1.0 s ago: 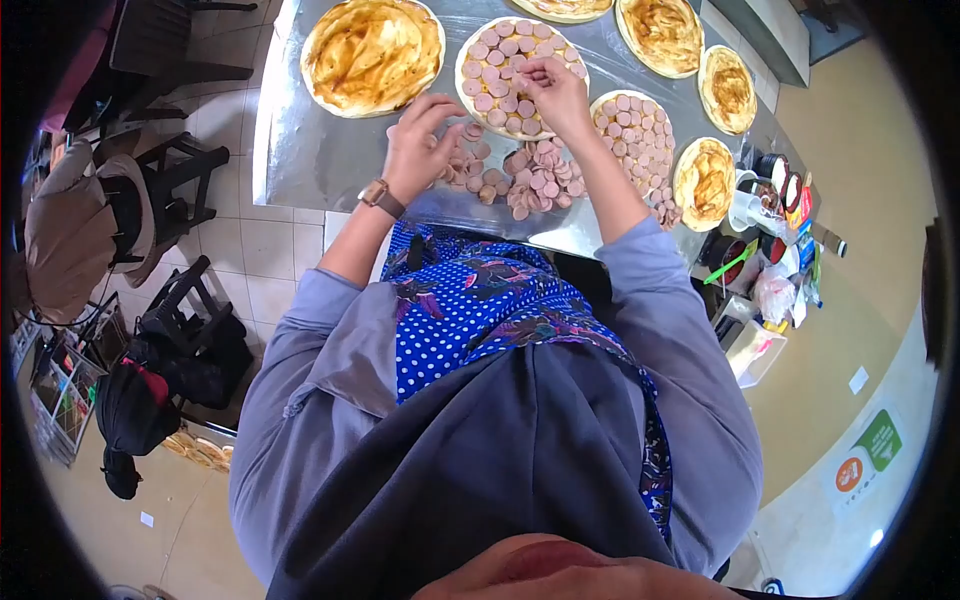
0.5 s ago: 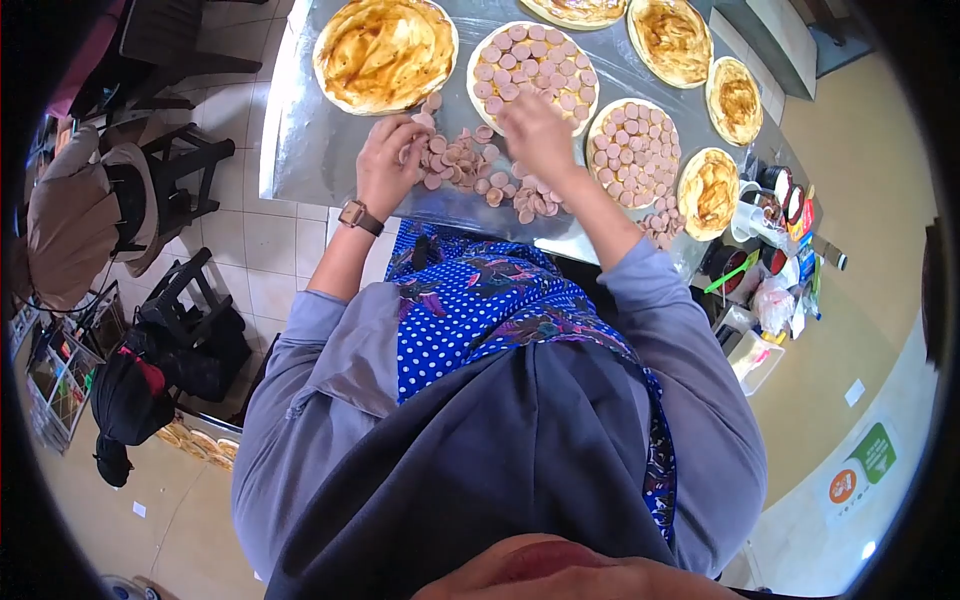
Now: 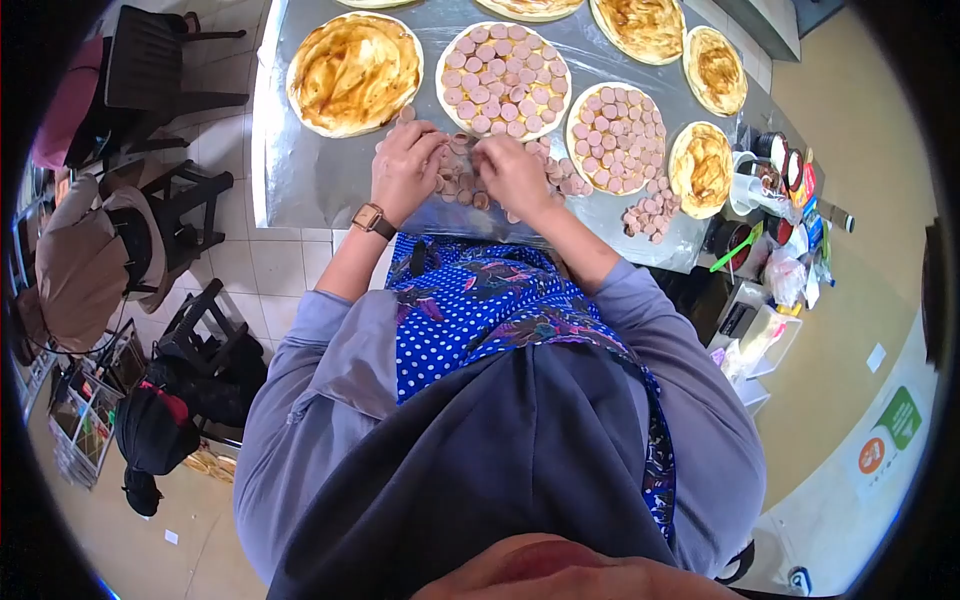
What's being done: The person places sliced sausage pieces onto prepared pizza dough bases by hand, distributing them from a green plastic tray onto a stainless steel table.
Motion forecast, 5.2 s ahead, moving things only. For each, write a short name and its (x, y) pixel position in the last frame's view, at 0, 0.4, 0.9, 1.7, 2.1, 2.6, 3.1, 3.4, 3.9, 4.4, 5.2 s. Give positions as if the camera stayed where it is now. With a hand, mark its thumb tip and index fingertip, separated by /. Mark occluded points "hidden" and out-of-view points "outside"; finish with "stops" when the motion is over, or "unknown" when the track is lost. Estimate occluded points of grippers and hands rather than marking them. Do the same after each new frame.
sauced pizza base: (715, 70) (715, 70) (715, 70) (715, 70) (715, 70) (715, 70) (715, 70) (715, 70) (711, 70) (710, 84) (624, 159)
pink sausage slice: (475, 156) (539, 102) (531, 97) hidden hidden hidden hidden hidden hidden hidden hidden
left hand: (438, 147)/(442, 139) (522, 133)/(526, 110) (499, 134)/(499, 112) (484, 190)/(496, 181) (550, 200)/(562, 193) (588, 189)/(601, 188) unknown
right hand: (484, 164)/(480, 150) (555, 119)/(543, 105) (535, 97)/(532, 93) (604, 212)/(605, 199) (638, 204)/(621, 197) (665, 187)/(632, 172) (699, 210)/(679, 203) (766, 133)/(752, 129) (758, 102)/(742, 93) (727, 89)/(713, 75) (666, 153)/(647, 129)

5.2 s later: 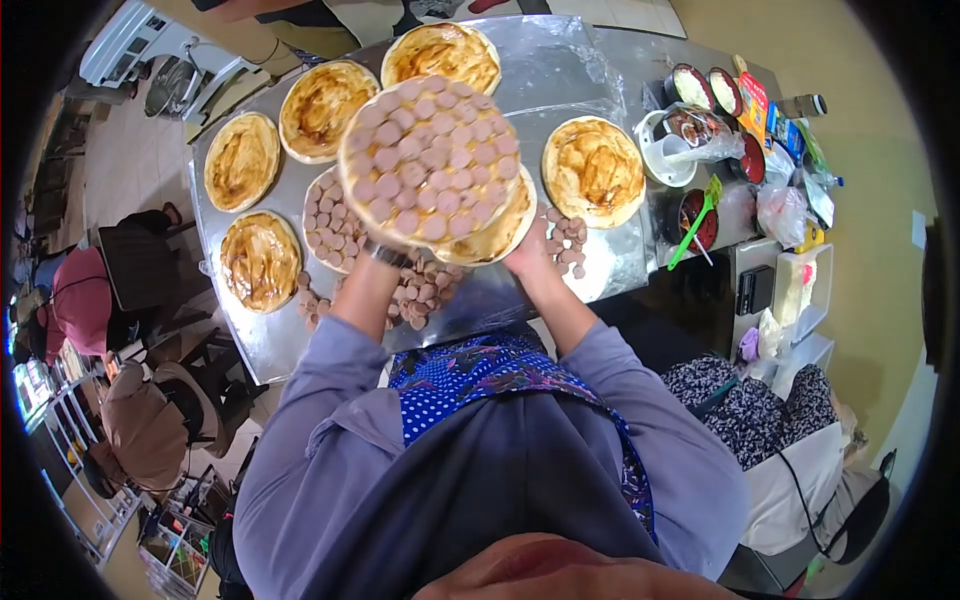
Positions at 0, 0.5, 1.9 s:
sauced pizza base: (486, 222) (468, 198) (471, 207)
right hand: (522, 189)/(494, 177) (544, 203)/(503, 195) (533, 242)/(537, 238)

